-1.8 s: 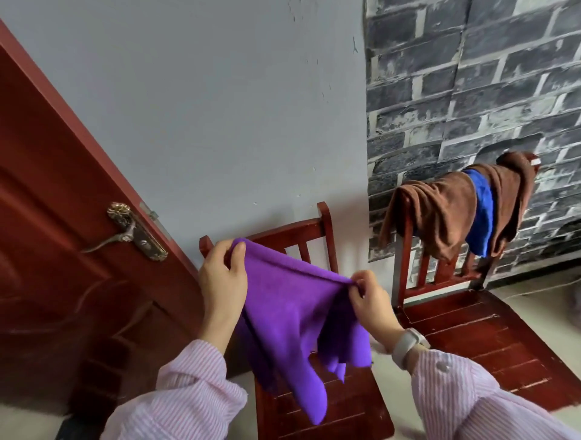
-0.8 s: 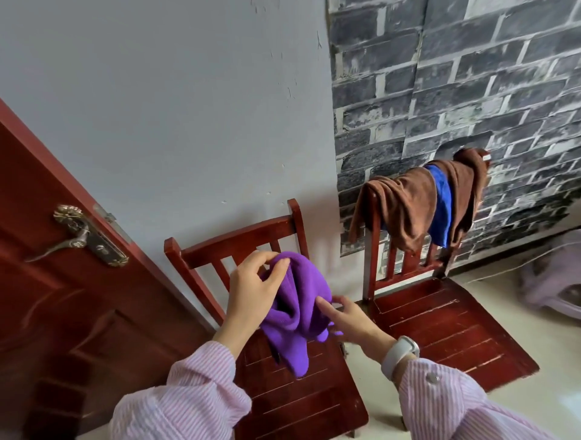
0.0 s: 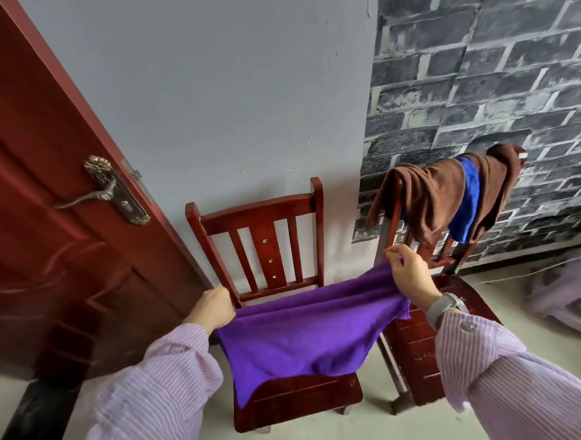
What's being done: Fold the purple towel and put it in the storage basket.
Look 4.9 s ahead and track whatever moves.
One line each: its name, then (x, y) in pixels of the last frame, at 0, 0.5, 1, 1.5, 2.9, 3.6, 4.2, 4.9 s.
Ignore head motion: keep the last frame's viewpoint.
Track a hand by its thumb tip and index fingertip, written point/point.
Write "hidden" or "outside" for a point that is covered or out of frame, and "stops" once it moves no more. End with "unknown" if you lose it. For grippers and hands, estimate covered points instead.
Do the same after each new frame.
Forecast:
purple towel: (309, 331) (316, 319) (316, 358) (314, 324) (285, 320) (295, 360) stops
left hand: (230, 310)/(226, 314) (237, 293)/(240, 271) (229, 362)/(254, 347) (232, 304)/(231, 288) (220, 363)/(227, 353) (250, 363)/(252, 359) (251, 322)/(250, 322) (254, 326)/(254, 327)
right hand: (387, 254)/(383, 254) (402, 277)/(390, 276) (396, 312)/(389, 316) (403, 289)/(387, 285) (361, 346)/(355, 341) (344, 355)/(339, 355) (332, 315)/(333, 314) (335, 310)/(334, 310)

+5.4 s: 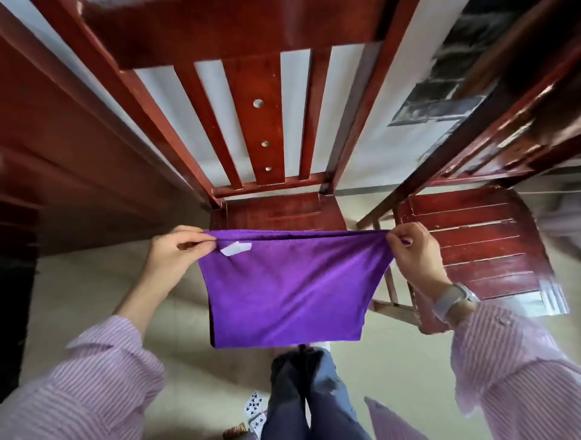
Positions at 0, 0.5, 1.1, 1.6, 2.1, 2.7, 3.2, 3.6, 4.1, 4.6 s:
purple towel: (290, 289) (321, 193) (415, 166) (339, 174) (282, 158) (292, 279) (290, 266) stops
left hand: (213, 243)/(216, 232) (106, 166)/(94, 161) unknown
right hand: (389, 235)/(389, 235) (566, 132)/(575, 132) outside outside (454, 72)/(456, 76) (384, 322)/(378, 318) (360, 245)/(357, 245) (348, 222)/(347, 221) stops

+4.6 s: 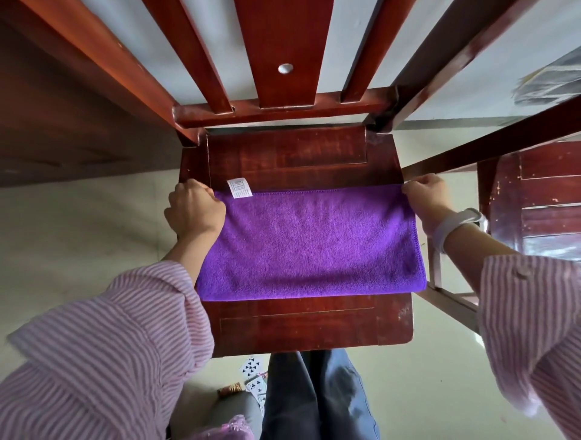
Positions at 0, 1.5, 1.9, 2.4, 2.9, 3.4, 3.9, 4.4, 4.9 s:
purple towel: (310, 242) (300, 242) (308, 241) (309, 240) (309, 242) (306, 242) (295, 243) (282, 245) (276, 242)
left hand: (204, 191)/(204, 190) (212, 206)/(220, 168) (256, 227)/(250, 197) (277, 266)/(268, 230) (305, 269)/(299, 231) (322, 271)/(313, 235) (295, 235)/(311, 229) (283, 231)/(284, 230) (290, 230)/(281, 229)
right hand: (405, 187)/(401, 183) (295, 200)/(286, 187) (320, 220)/(312, 192) (306, 271)/(299, 237) (392, 253)/(409, 221) (403, 247)/(408, 247) (339, 275)/(333, 254) (363, 259)/(344, 230) (345, 260)/(326, 230)

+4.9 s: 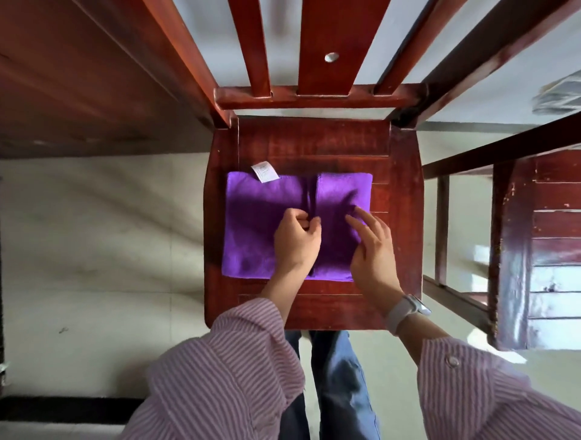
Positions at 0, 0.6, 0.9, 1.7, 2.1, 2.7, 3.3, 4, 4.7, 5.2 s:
purple towel: (298, 225) (297, 227) (298, 225) (279, 225) (275, 225) (273, 225) (276, 223) (267, 229) (280, 221) (276, 224)
left hand: (312, 215)/(303, 214) (325, 217)/(316, 219) (321, 212)/(310, 204) (234, 206)/(238, 218) (224, 203)/(219, 200) (219, 206)/(222, 186) (211, 251)/(214, 259) (230, 267)/(217, 256) (265, 239)/(264, 209) (270, 223)/(272, 189)
right hand: (365, 245)/(346, 217) (368, 253)/(350, 222) (364, 253)/(346, 226) (288, 250)/(281, 225) (280, 241)/(276, 213) (279, 224)/(275, 195) (280, 245)/(279, 222) (236, 175)/(236, 162) (289, 239)/(287, 207) (306, 245)/(322, 222)

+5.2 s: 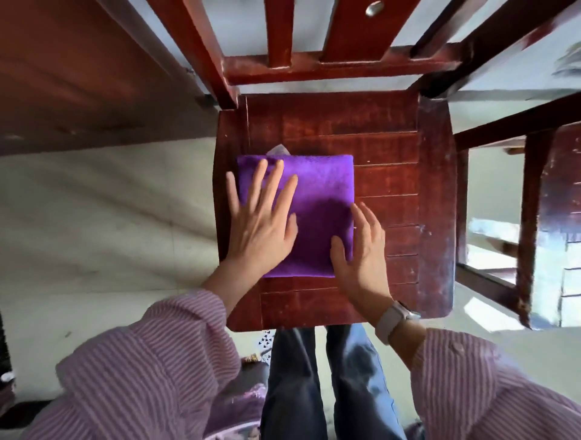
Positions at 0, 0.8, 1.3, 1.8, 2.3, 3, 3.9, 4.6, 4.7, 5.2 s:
purple towel: (298, 215) (339, 208) (363, 215) (467, 273) outside outside outside outside outside outside
left hand: (292, 214)/(291, 177) (291, 178)/(280, 159) (318, 187)/(330, 182) (397, 208)/(388, 157) unknown
right hand: (334, 237)/(348, 209) (383, 208)/(394, 210) (411, 219)/(412, 217) (577, 277)/(534, 256) unknown

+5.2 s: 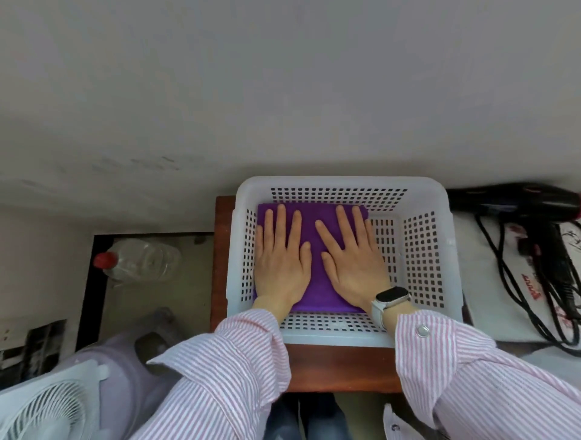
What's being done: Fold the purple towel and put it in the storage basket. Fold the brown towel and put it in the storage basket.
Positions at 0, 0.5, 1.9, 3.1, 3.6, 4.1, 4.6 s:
left hand: (304, 241)/(291, 209) (276, 228)/(273, 198) unknown
right hand: (324, 250)/(322, 221) (331, 228)/(323, 207) unknown

